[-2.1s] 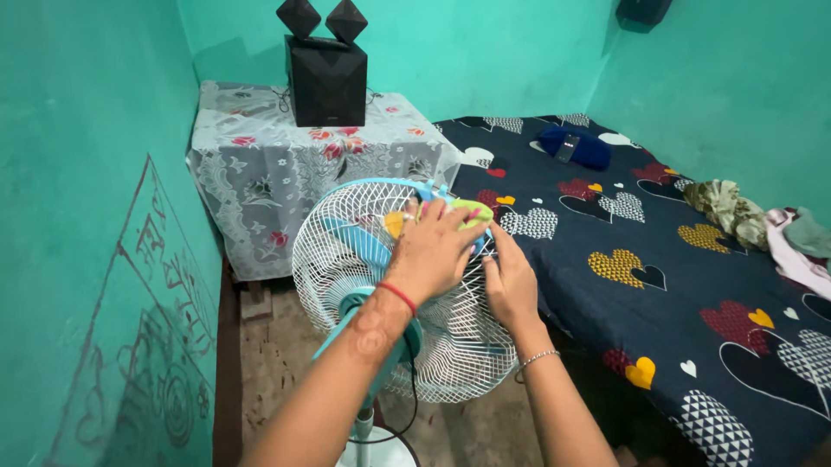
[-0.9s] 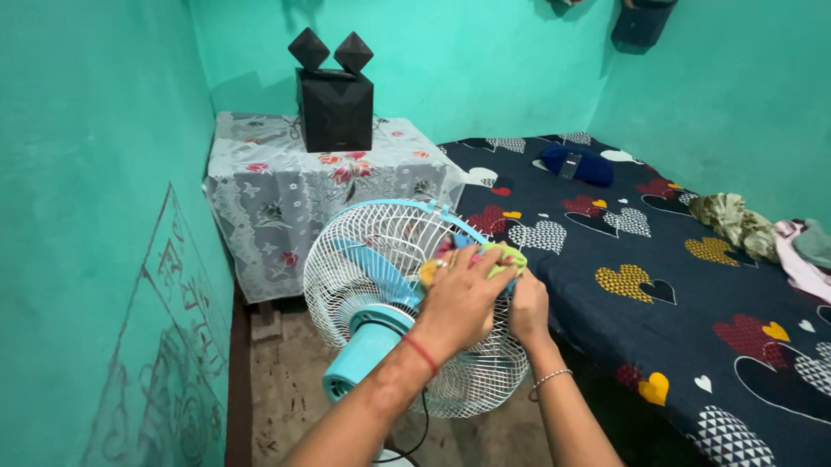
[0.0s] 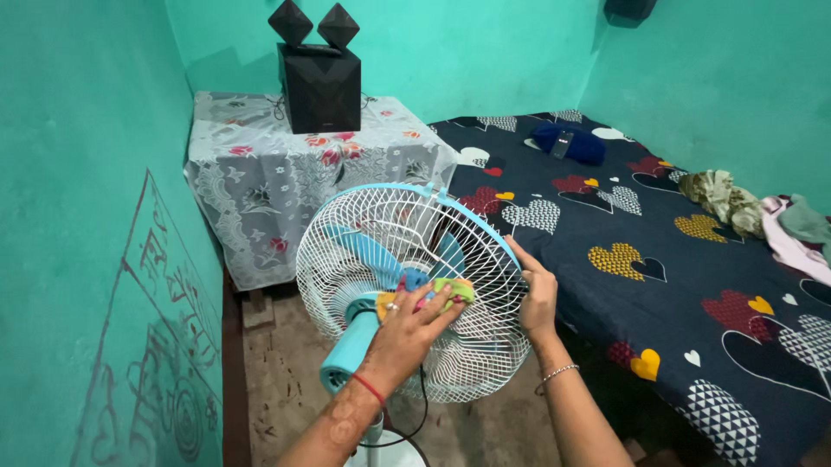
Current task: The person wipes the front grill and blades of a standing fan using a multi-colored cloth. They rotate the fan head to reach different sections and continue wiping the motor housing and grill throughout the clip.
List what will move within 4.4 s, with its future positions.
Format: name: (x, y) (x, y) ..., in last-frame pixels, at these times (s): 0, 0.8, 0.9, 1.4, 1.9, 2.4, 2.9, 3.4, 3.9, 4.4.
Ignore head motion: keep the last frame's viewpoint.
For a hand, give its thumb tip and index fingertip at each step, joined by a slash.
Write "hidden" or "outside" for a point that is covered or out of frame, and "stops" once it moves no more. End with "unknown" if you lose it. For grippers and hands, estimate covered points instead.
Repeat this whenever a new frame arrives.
multi-colored cloth: (431, 289) (482, 286) (495, 276) (471, 282) (433, 304) (438, 323) (486, 279) (455, 296) (409, 319) (494, 288)
left hand: (433, 325)/(462, 303) (505, 324)/(523, 302) (521, 313)/(538, 292) (483, 325)/(509, 307) (436, 340)/(460, 327) (429, 351)/(451, 341) (507, 322)/(529, 304) (457, 339)/(483, 324) (429, 352)/(437, 346) (523, 328)/(531, 311)
right hand: (530, 271)/(511, 240) (543, 278)/(513, 252) (550, 275)/(515, 255) (556, 274)/(518, 258) (550, 275)/(522, 259) (552, 277)/(517, 259) (566, 283)/(519, 261) (560, 282)/(521, 260) (556, 282)/(519, 262) (579, 298)/(525, 279)

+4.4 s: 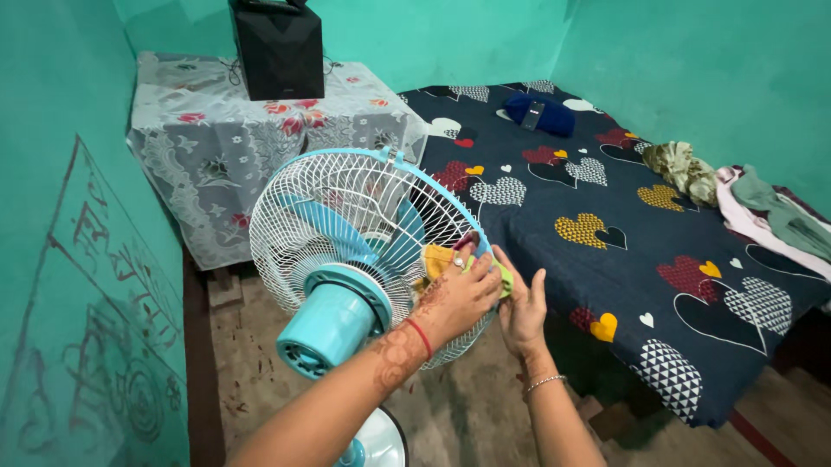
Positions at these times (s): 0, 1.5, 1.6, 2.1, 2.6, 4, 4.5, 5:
multi-colored cloth: (460, 259) (385, 225) (355, 178) (335, 198) (324, 239) (331, 231) (316, 238) (309, 205)
blue and white standing fan: (366, 267) (375, 279) (373, 279) (372, 273) (369, 275) (373, 276) (381, 271) (384, 272)
left hand: (488, 298)/(497, 281) (379, 257)/(396, 225) (351, 203)/(358, 164) (317, 186)/(346, 161) (315, 246)/(325, 213) (323, 246)/(324, 211) (299, 235)/(299, 208) (292, 197)/(311, 163)
right hand: (544, 266)/(491, 249) (455, 228)/(475, 202) (418, 213)/(442, 179) (356, 196)/(378, 144) (355, 196)/(375, 147) (357, 196)/(380, 144) (337, 199)/(378, 141) (337, 201)/(362, 140)

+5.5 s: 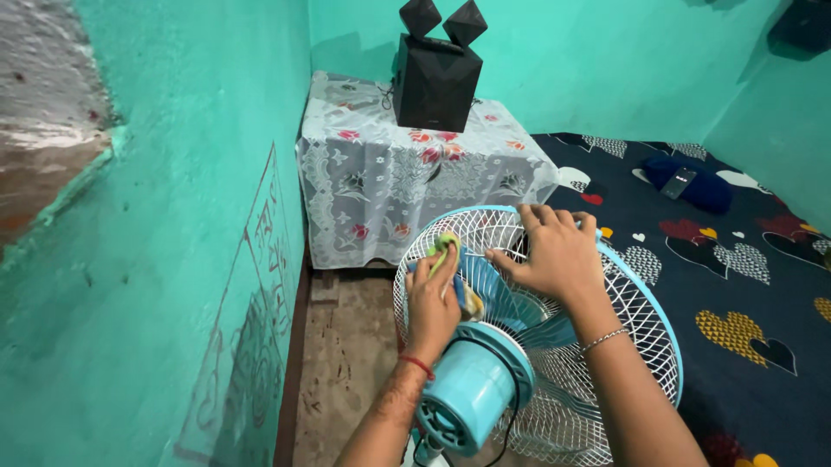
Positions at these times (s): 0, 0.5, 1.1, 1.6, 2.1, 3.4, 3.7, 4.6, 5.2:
multi-colored cloth: (454, 275) (459, 301) (459, 334) (430, 255) (436, 274) (417, 266) (420, 277) (442, 328) (398, 253)
blue and white standing fan: (517, 344) (517, 342) (515, 340) (519, 335) (517, 332) (517, 326) (518, 331) (518, 341) (517, 327)
left hand: (448, 288)/(455, 248) (458, 314)/(465, 287) (452, 325)/(459, 312) (420, 239)/(433, 213) (436, 293)/(435, 250) (408, 258)/(423, 231) (407, 278)/(416, 247) (447, 342)/(450, 314) (395, 261)/(396, 238)
right hand: (489, 257)/(524, 203) (488, 255)/(527, 201) (474, 254)/(530, 212) (478, 262)/(516, 199) (475, 261)/(515, 197) (441, 284)/(461, 207) (443, 286)/(458, 211) (429, 258)/(454, 211) (428, 278)/(450, 210)

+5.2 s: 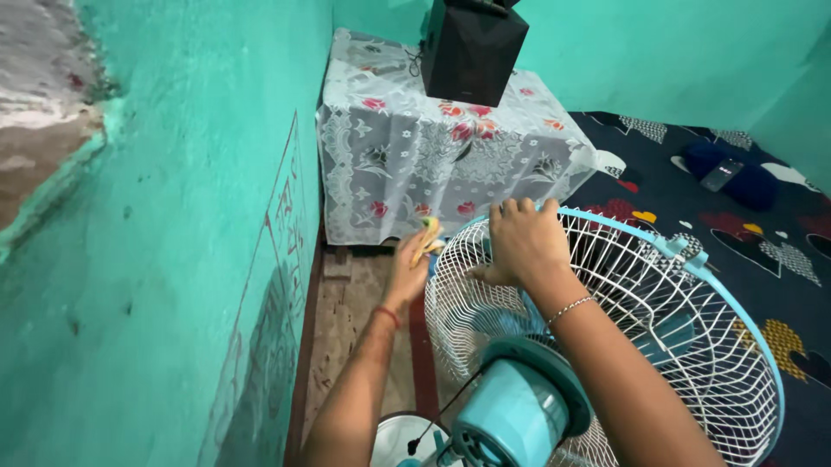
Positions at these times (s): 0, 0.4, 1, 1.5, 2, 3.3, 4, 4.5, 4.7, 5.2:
multi-colored cloth: (428, 244) (435, 255) (450, 308) (430, 309) (420, 283) (458, 358) (424, 310) (433, 323) (444, 341) (408, 335)
left hand: (425, 253)/(427, 227) (428, 265)/(439, 243) (457, 330)/(451, 291) (431, 316)/(426, 298) (421, 280)/(431, 258) (463, 355)/(465, 342) (428, 302)/(429, 281) (442, 341)/(434, 310) (454, 358)/(447, 325) (407, 334)/(400, 315)
right hand: (469, 283)/(500, 205) (467, 282)/(501, 211) (463, 281)/(498, 207) (455, 279)/(477, 215) (485, 332)/(450, 251) (464, 314)/(450, 272) (474, 321)/(456, 281) stops

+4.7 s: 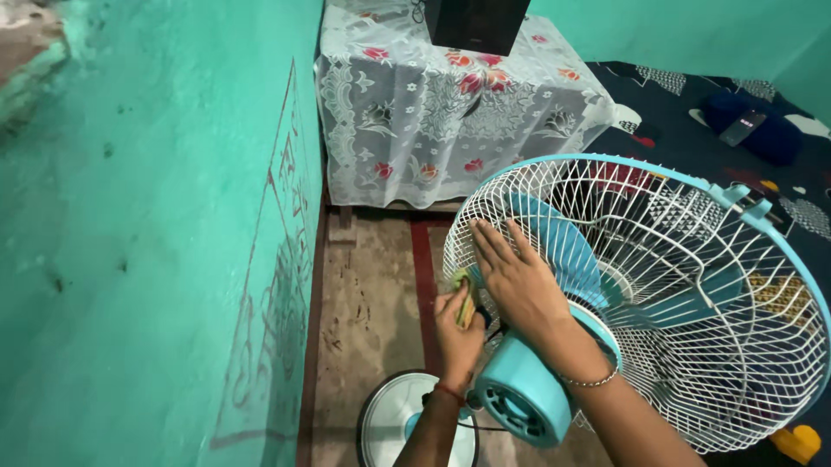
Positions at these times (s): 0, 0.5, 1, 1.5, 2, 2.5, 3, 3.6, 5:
multi-colored cloth: (464, 298) (424, 293) (440, 301) (459, 316) (468, 337) (651, 349) (794, 423) (732, 398) (704, 423)
blue and white standing fan: (610, 317) (606, 312) (608, 310) (606, 315) (603, 320) (631, 342) (624, 334) (613, 315) (617, 319)
left hand: (474, 315)/(466, 282) (423, 292)/(415, 274) (445, 297)/(439, 271) (475, 321)/(462, 299) (467, 308)/(475, 298) (614, 318)/(652, 298) (801, 342)/(811, 305) (758, 344)/(781, 281) (681, 371)/(794, 280)
right hand: (496, 278)/(480, 236) (495, 278)/(476, 238) (495, 279)/(476, 238) (492, 276)/(474, 238) (481, 296)/(462, 265) (612, 363)/(707, 319) (767, 417)/outside (700, 379)/(782, 401) (681, 409)/(748, 433)

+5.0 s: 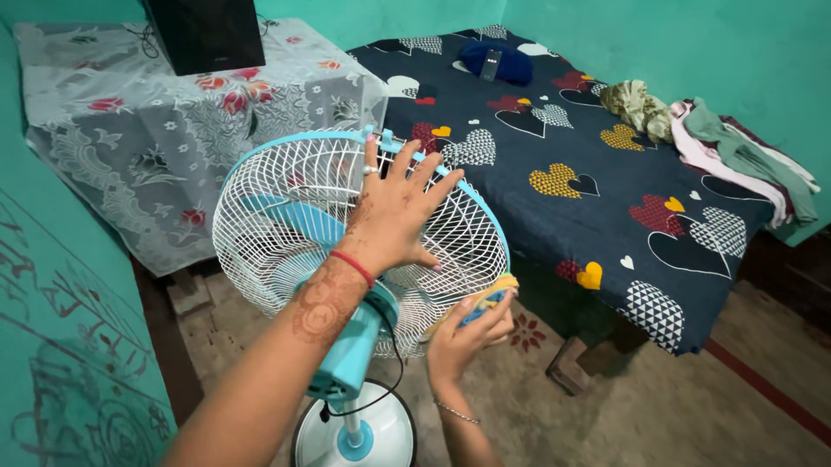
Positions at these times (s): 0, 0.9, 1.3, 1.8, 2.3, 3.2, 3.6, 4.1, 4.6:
multi-colored cloth: (483, 302) (486, 328) (485, 319) (434, 322) (407, 324) (470, 335) (438, 331) (408, 327) (443, 373)
right hand: (466, 301)/(510, 293) (478, 331)/(515, 316) (473, 323)/(512, 303) (417, 326)/(461, 317) (390, 339)/(412, 311) (463, 338)/(494, 322) (420, 332)/(465, 329) (390, 340)/(415, 317) (468, 376)/(477, 351)

